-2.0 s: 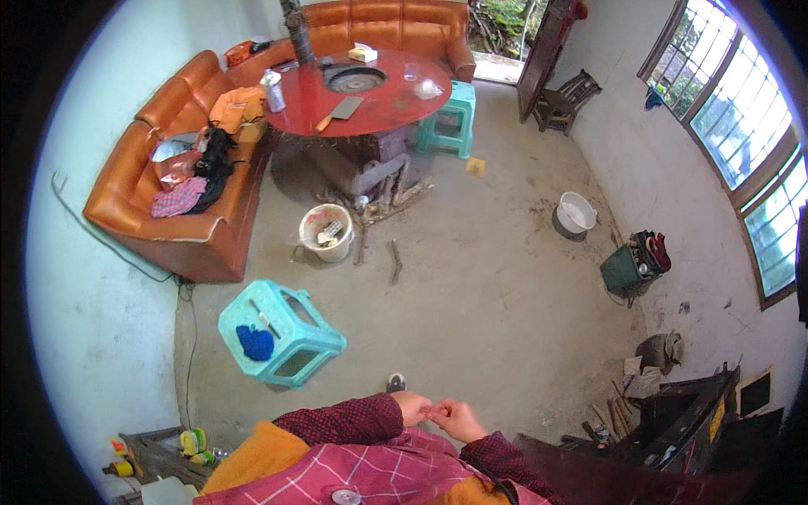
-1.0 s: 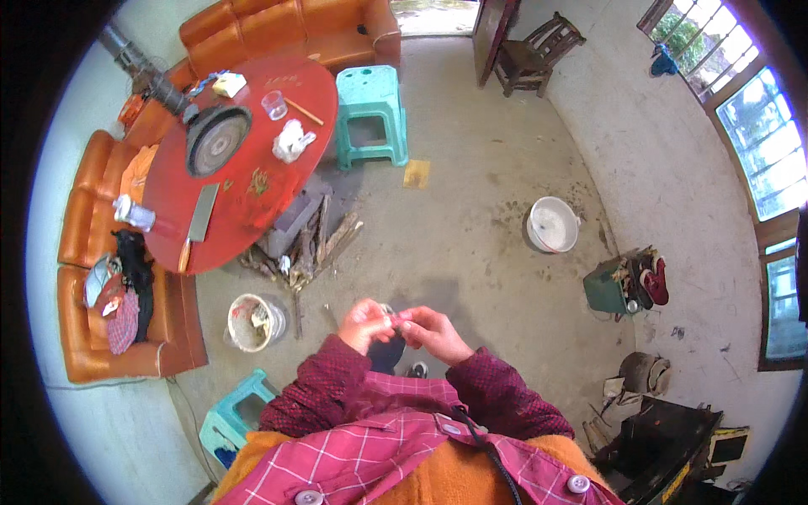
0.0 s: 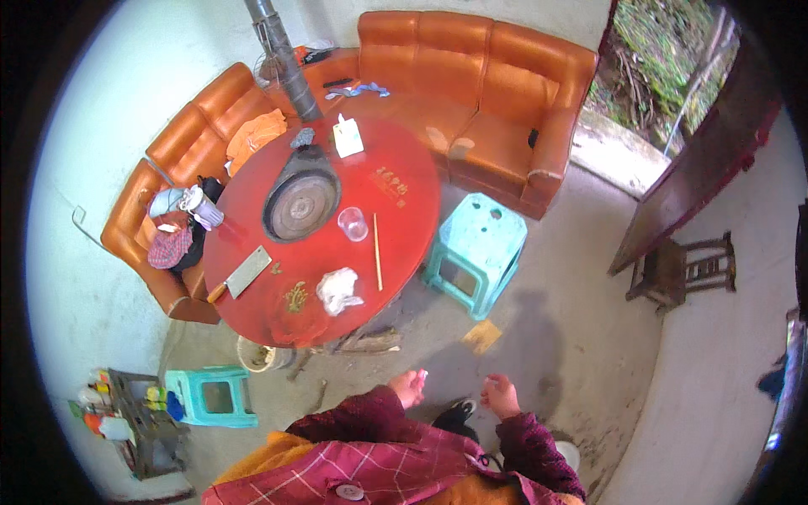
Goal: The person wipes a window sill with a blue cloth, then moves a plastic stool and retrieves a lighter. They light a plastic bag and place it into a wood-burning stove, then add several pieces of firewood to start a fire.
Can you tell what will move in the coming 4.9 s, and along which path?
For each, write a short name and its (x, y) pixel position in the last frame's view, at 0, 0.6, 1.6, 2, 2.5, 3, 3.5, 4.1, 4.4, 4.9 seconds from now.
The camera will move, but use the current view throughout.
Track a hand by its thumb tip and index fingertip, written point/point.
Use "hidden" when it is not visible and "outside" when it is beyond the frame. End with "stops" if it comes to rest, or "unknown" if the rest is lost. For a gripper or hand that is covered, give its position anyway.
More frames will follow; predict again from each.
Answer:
pink lighter: (422, 375) (359, 286) (495, 349) (508, 352) (471, 395) (399, 453) (319, 426) (312, 411) (324, 409) (314, 371)
clear plastic bag: (337, 292) hidden (512, 352) (521, 361) (474, 417) (386, 455) (328, 424) (359, 393) (373, 341) (372, 285)
teal plastic stool with holes in the seat: (477, 252) (477, 252) (501, 255) (564, 291) stops
left hand: (423, 381)/(423, 385) (357, 293)/(353, 287) (503, 354)/(497, 354) (514, 360)/(508, 357) (477, 404)/(475, 401) (405, 462)/(399, 452) (325, 430)/(322, 425) (316, 416)/(315, 413) (325, 412)/(326, 414) (315, 379)/(315, 378)
right hand: (484, 381)/(486, 377) (519, 333)/(517, 335) (529, 249)/(528, 260) (604, 299)/(609, 304) (487, 360)/(482, 351) (398, 442)/(392, 438) (350, 413)/(357, 413) (372, 388)/(377, 388) (384, 336)/(388, 340) (379, 283)/(380, 279)

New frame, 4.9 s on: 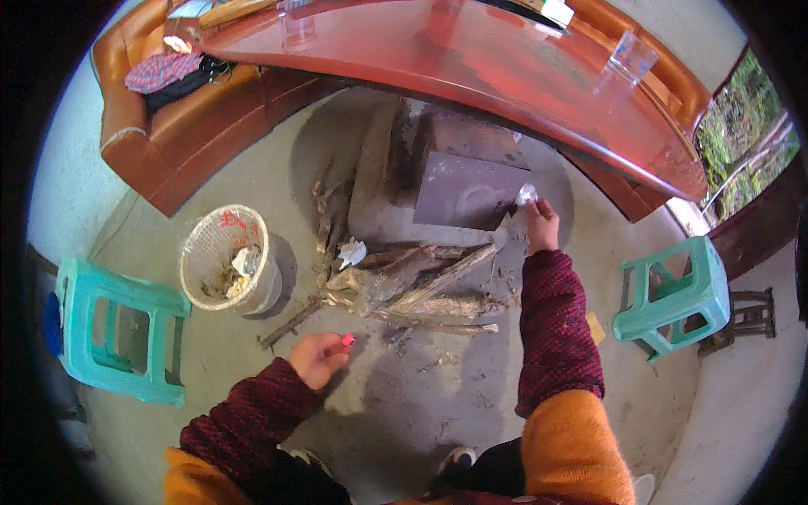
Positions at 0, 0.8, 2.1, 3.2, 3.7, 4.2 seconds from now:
pink lighter: (346, 341) (401, 366) (356, 365) (340, 334) (358, 368) (340, 356)
clear plastic bag: (526, 196) (509, 210) (496, 255) (368, 315) (356, 364) (391, 336)
dark metal stove door: (471, 192) (471, 192) (476, 194) (370, 191) stops
left hand: (344, 359)/(345, 358) (395, 377)/(394, 373) (353, 375)/(348, 369) (346, 350)/(350, 344) (360, 386)/(368, 384) (343, 370)/(346, 362)
right hand: (527, 200)/(525, 197) (514, 209)/(509, 202) (488, 234)/(489, 238) (407, 337)/(404, 323) (398, 369)/(380, 318) (405, 348)/(399, 335)

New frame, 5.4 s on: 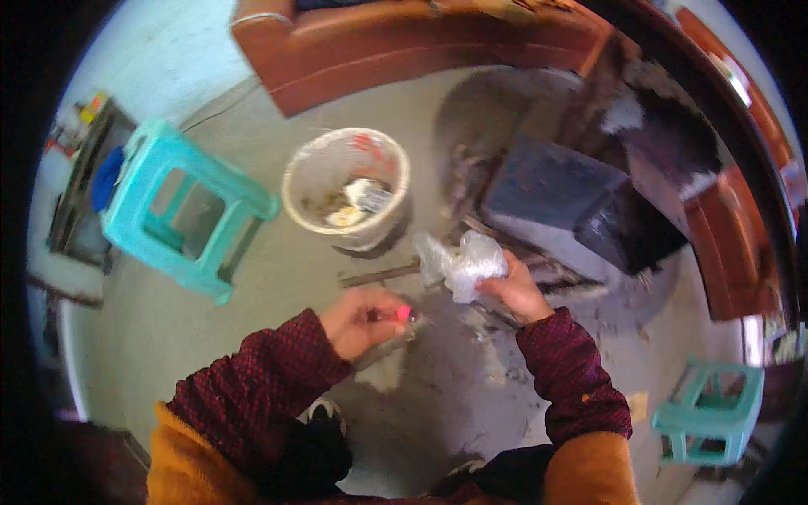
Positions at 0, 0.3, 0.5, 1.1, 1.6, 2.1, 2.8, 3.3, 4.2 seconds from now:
pink lighter: (403, 314) (503, 319) (492, 321) (505, 327) (490, 273) (488, 294) (474, 286) (480, 290) (481, 294)
clear plastic bag: (463, 263) (523, 299) (514, 307) (535, 304) (565, 280) (552, 284) (542, 288) (534, 294) (536, 294)
left hand: (401, 334)/(407, 323) (501, 339)/(510, 330) (489, 339)/(496, 331) (502, 339)/(513, 327) (487, 296)/(497, 276) (484, 289)/(488, 302) (475, 266)/(471, 300) (483, 269)/(480, 304) (486, 271)/(482, 304)
right hand: (479, 284)/(482, 259) (512, 330)/(529, 300) (502, 344)/(511, 300) (545, 321)/(545, 307) (583, 299)/(586, 289) (570, 308)/(573, 296) (566, 313)/(571, 297) (562, 317)/(566, 302) (562, 317)/(565, 302)

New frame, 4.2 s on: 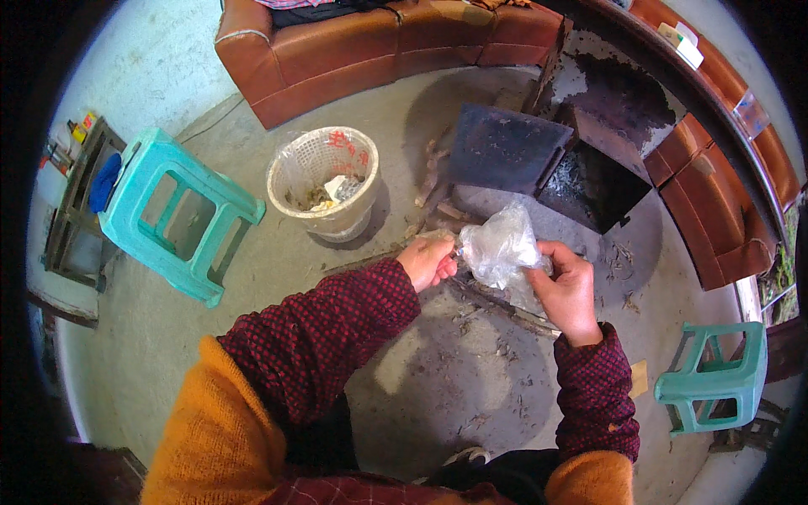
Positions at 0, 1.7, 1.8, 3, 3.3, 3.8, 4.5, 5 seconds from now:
pink lighter: (451, 255) (453, 258) (454, 258) (439, 253) (428, 253) (400, 255) (328, 272) (321, 282)
clear plastic bag: (501, 247) (501, 252) (501, 253) (549, 231) (586, 208) (586, 173) hidden hidden
left hand: (452, 232)/(453, 266) (454, 235)/(458, 259) (455, 235)/(458, 260) (435, 226)/(442, 256) (424, 229)/(429, 263) (396, 226)/(405, 253) (310, 242)/(337, 284) (302, 252)/(330, 295)
right hand: (530, 267)/(531, 252) (531, 269)/(532, 254) (532, 270)/(531, 254) (561, 251)/(568, 241) (587, 236)/(597, 228) (593, 187)/(599, 187) (583, 141)/(595, 135) (576, 140)/(587, 136)

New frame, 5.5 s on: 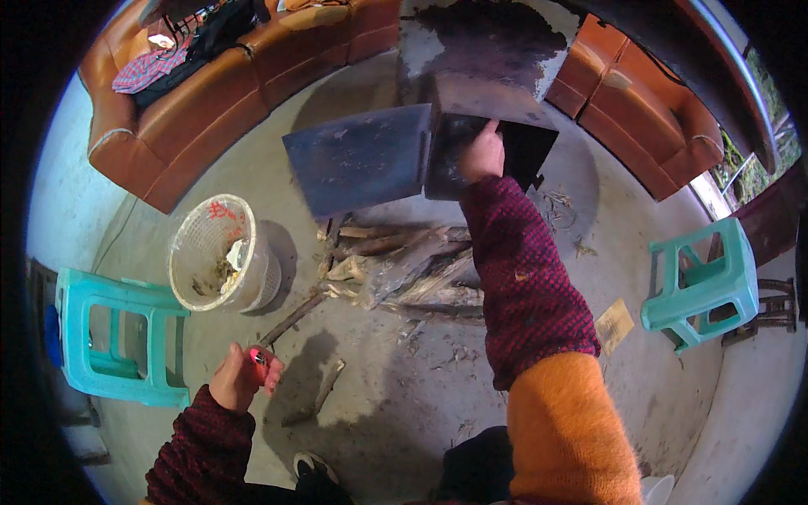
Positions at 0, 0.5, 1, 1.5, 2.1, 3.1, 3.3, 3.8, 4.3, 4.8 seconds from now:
pink lighter: (258, 361) (292, 336) (294, 316) (297, 321) (312, 313) (282, 342) (286, 339) (304, 330) (321, 357) (316, 340)
small bunch of twigs and wood scraps: hidden hidden hidden hidden hidden hidden hidden hidden (403, 339) (344, 361)
left hand: (226, 339)/(273, 365) (269, 317)/(305, 333) (305, 333)/(312, 324) (305, 336)/(312, 334) (317, 330)/(322, 329) (290, 356)/(294, 352) (292, 354)/(297, 351) (310, 346)/(315, 343) (320, 371)/(324, 364) (313, 357)/(312, 351)
right hand: (461, 142)/(491, 117) (418, 327)/(416, 324) (436, 355)/(433, 351) (406, 342)/(403, 339) (473, 270)/(466, 259) (449, 145)/(457, 111) (449, 149)/(450, 115) (433, 260)/(428, 250) (413, 355)/(408, 352) (360, 363)/(355, 362)

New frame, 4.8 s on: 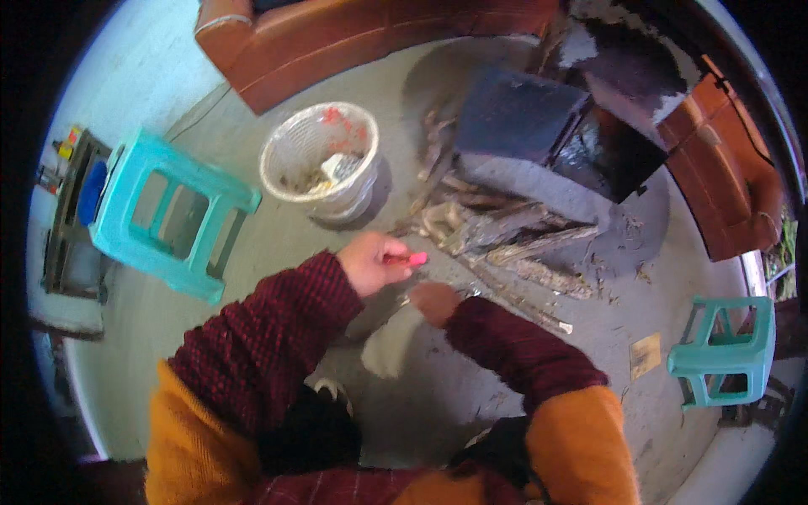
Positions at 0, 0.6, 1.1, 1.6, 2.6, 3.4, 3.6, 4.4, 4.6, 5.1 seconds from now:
pink lighter: (414, 260) (404, 250) (403, 250) (424, 255) (358, 274) (378, 269) (394, 268) (411, 297) (415, 325) (392, 371)
small bunch of twigs and wood scraps: (407, 299) hidden hidden (519, 324) (589, 266) (592, 250) (584, 208) hidden hidden hidden
left hand: (405, 275)/(405, 270) (407, 264)/(413, 258) (406, 261)/(408, 259) (423, 270)/(425, 267) (357, 285)/(360, 280) (375, 284)/(380, 277) (389, 282)/(393, 274) (405, 309)/(408, 304) (412, 336)/(410, 333) (392, 388)/(373, 401)
right hand: (421, 306)/(416, 304) (457, 308)/(456, 303) (497, 350)/(498, 345) (529, 329)/(526, 323) (588, 274)/(589, 275) (591, 257)/(591, 250) (585, 219)/(584, 214) (565, 256)/(556, 255) (533, 314)/(525, 311) (586, 484)/(569, 484)

